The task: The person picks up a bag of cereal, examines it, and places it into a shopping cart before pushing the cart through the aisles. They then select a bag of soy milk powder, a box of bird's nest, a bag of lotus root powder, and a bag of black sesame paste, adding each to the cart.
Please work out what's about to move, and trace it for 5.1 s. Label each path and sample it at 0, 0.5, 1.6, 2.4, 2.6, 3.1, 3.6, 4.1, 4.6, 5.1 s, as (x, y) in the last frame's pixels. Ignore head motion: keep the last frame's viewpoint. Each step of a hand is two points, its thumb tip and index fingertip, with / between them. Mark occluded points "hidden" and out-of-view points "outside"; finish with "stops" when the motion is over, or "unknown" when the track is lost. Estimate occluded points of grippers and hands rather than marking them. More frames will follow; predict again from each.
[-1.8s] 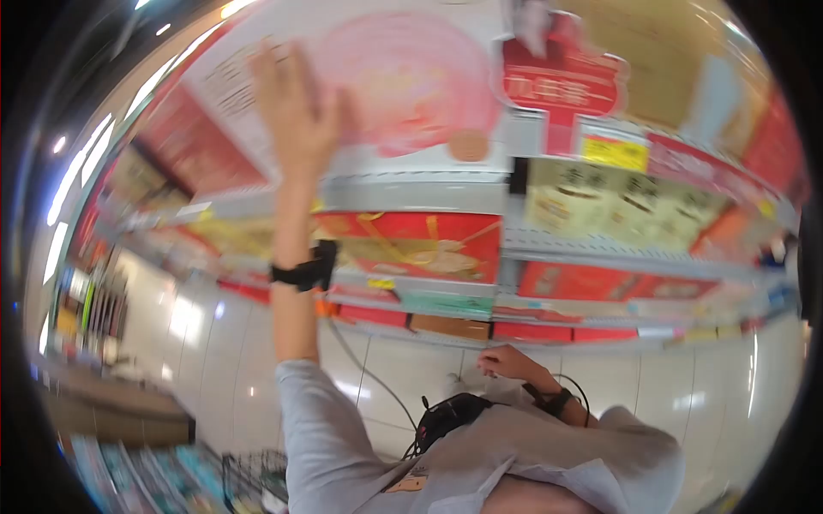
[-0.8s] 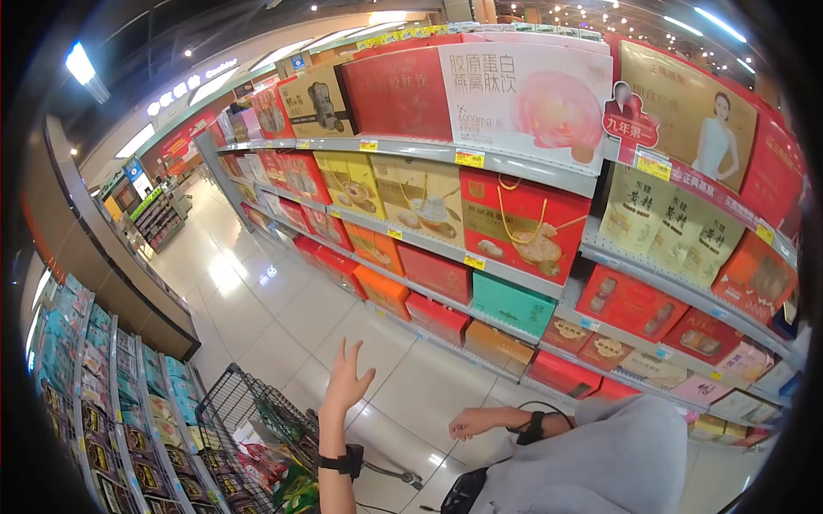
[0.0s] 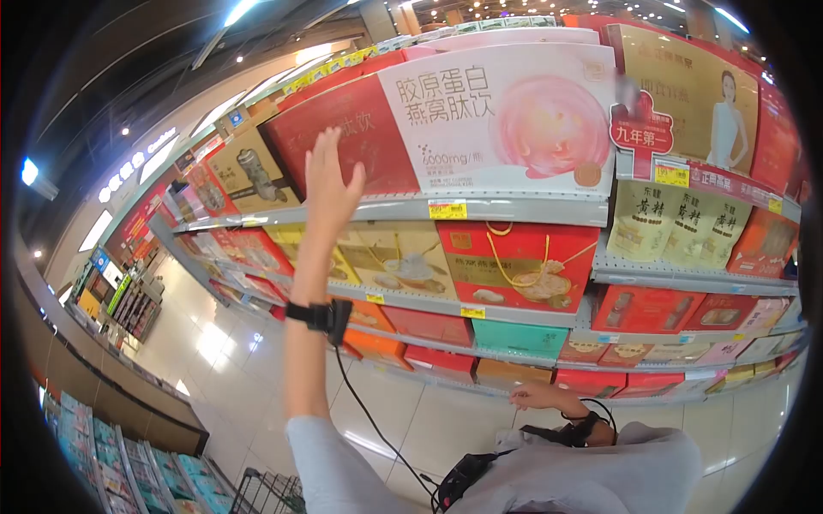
wire shopping cart: (267, 495) (267, 495) (267, 495) (267, 495) (267, 495) outside outside outside outside outside
left hand: (361, 166)/(337, 130) (370, 76)/(363, 72) (383, 92)/(381, 66) (271, 462)/(248, 446) outside outside outside outside outside unknown
right hand: (513, 402)/(512, 405) (533, 386)/(533, 389) (501, 378)/(503, 379) (455, 415)/(457, 417) (436, 445)/(438, 446) outside outside outside outside outside

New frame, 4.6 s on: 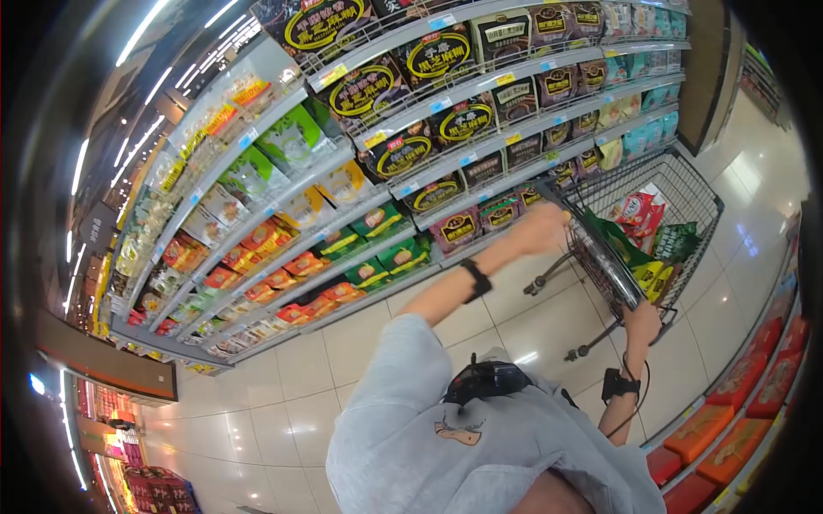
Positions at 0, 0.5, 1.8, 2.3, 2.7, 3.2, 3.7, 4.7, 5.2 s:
wire shopping cart: (637, 234) (646, 233) (650, 240) (648, 238) (645, 236) (643, 234) (638, 237) (649, 231) (649, 219)
clear bag with yellow and red label: (251, 94) (251, 94) (231, 106) (322, 90) (429, 89) (567, 115) (679, 211) (672, 236) (679, 222)
left hand: (563, 235)/(564, 226) (272, 104)/(263, 103) (230, 105)/(236, 93) unknown
right hand: (624, 306)/(639, 307) (628, 312)/(638, 315) (629, 329)/(641, 326) unknown

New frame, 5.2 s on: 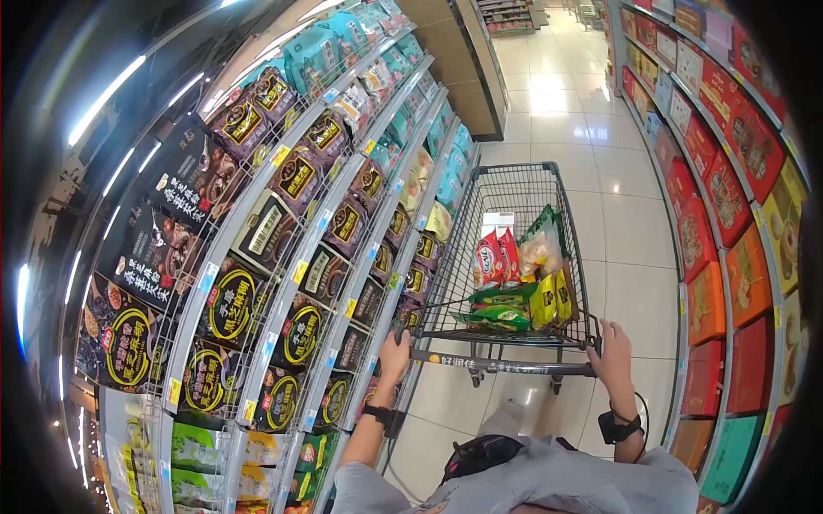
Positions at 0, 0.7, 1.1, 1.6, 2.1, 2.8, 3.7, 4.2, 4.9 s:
wire shopping cart: (512, 263) (475, 231) (474, 209) (487, 164) (499, 120) (498, 99) (500, 91) (501, 89) (504, 79)
white bag with red logo: (354, 105) (354, 105) (354, 105) (354, 105) (354, 105) (353, 107) (352, 110) (367, 121) (475, 71)
left hand: (409, 333)/(396, 331) (401, 286)/(392, 286) (401, 254)/(393, 255) (421, 208)/(411, 209) (447, 156)/(437, 158) (354, 108)/(342, 120) (361, 104)/(349, 107) (348, 102)/(342, 104) (466, 48)/(461, 49)
right hand: (592, 347)/(603, 322) (559, 312)/(565, 301) (541, 280)/(551, 275) (551, 218)/(559, 217) (533, 151)/(541, 159) (533, 111)/(544, 119) (532, 97)/(543, 105) (529, 102)/(540, 109) (511, 97)/(520, 106)

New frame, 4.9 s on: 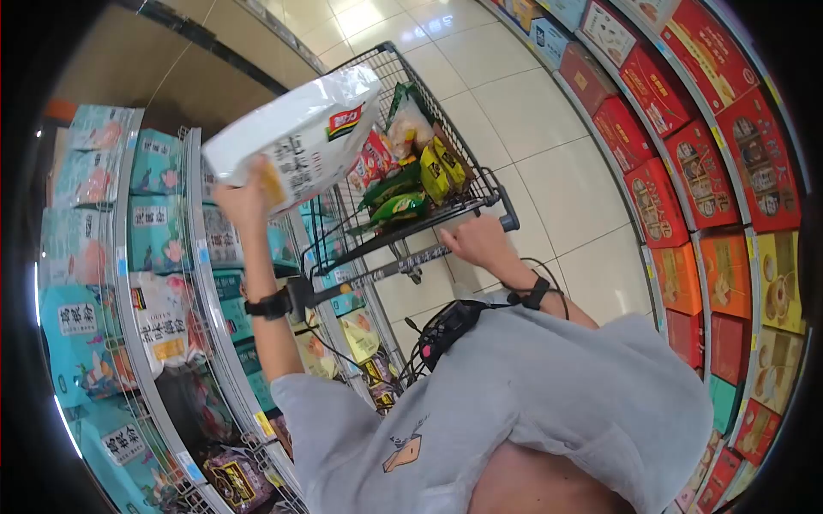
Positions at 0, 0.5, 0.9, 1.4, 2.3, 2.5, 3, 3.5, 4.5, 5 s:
wire shopping cart: (392, 167) (382, 164) (350, 200) (360, 245) (513, 326) (546, 367) (571, 381) (594, 422) (572, 386) (574, 438)
white bag with red logo: (298, 139) (410, 217) (381, 233) (564, 513) stops
left hand: (260, 159)/(249, 161) (364, 241)/(364, 231) (345, 266)/(342, 253) (428, 298)/(424, 304) (576, 325)/(562, 341) (589, 357)/(578, 367) (613, 433)/(609, 437) (595, 491)/(601, 491) (586, 319)/(573, 329) (551, 306)/(543, 327)
right hand: (444, 234)/(467, 241) (455, 261)/(478, 267) (451, 270)/(474, 272) (455, 314)/(460, 296) (589, 288)/(567, 277) (599, 300)/(578, 287) (580, 264)/(567, 233) (576, 214)/(575, 212) (551, 237)/(551, 241) (542, 220)/(544, 220)

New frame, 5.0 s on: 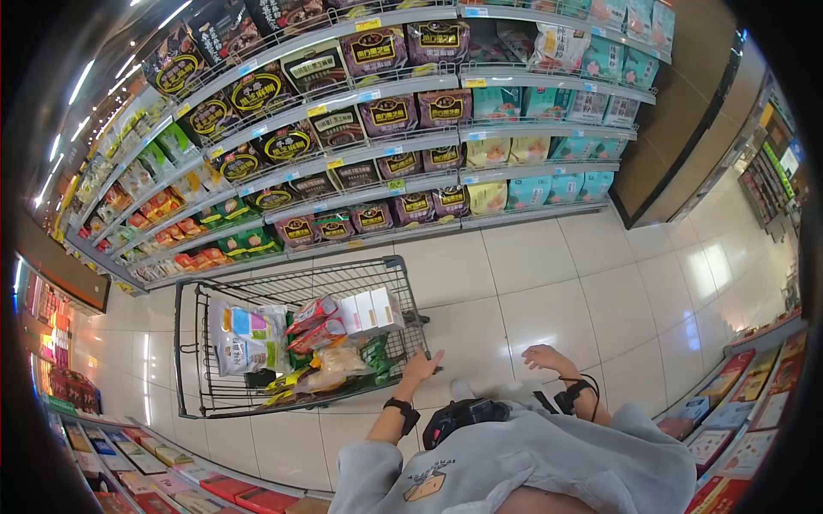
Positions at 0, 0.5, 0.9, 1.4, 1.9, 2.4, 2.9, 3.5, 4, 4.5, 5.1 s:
wire shopping cart: (306, 337) (261, 339) (243, 338) (241, 348) (222, 333) stops
black sesame powder bag: (285, 10) (285, 10) (285, 10) (285, 10) (285, 10) (285, 10) outside outside outside outside (249, 39)
left hand: (438, 354)/(415, 347) (369, 355)/(359, 352) (338, 355)/(327, 356) (319, 365)/(310, 369) (218, 173)/(215, 167) (212, 34)/(209, 26) outside outside outside outside outside
right hand: (525, 354)/(523, 359) (515, 346)/(512, 349) (476, 310)/(476, 314) (430, 235)/(432, 241) (419, 190)/(422, 195) (444, 202)/(443, 206) (447, 195)/(447, 199) (446, 195)/(447, 200) (447, 190)/(448, 193) (441, 183)/(441, 187) (423, 201)/(428, 205)

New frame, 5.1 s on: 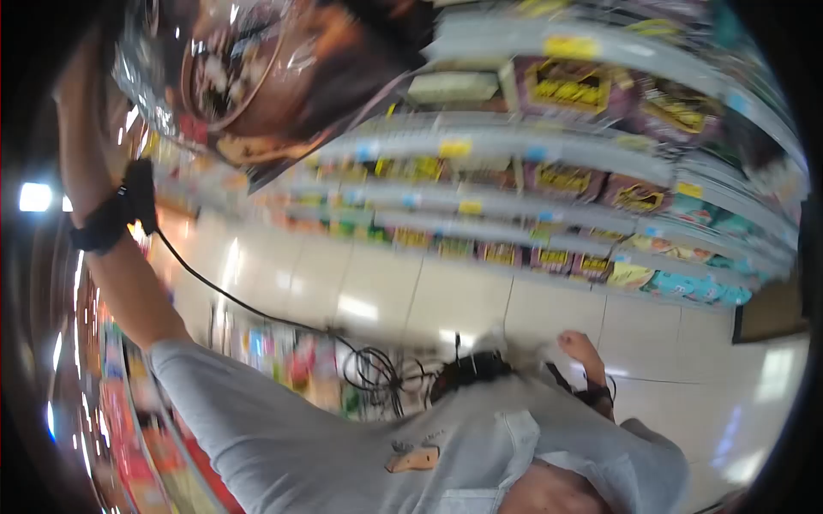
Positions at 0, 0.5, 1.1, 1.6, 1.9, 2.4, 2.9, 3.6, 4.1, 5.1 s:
black sesame powder bag: (270, 77) (270, 342) (292, 385) (340, 392) (358, 382) (365, 377) (332, 393) (365, 393) (367, 389) (395, 380)
right hand: (559, 340)/(562, 343) (519, 357)/(519, 356) (480, 384)/(482, 382) (487, 396)/(490, 393) (482, 397)/(484, 394) (478, 405)/(481, 402) (476, 403)/(478, 400) (471, 402)/(474, 399) (463, 405)/(467, 401) (470, 420)/(477, 417)

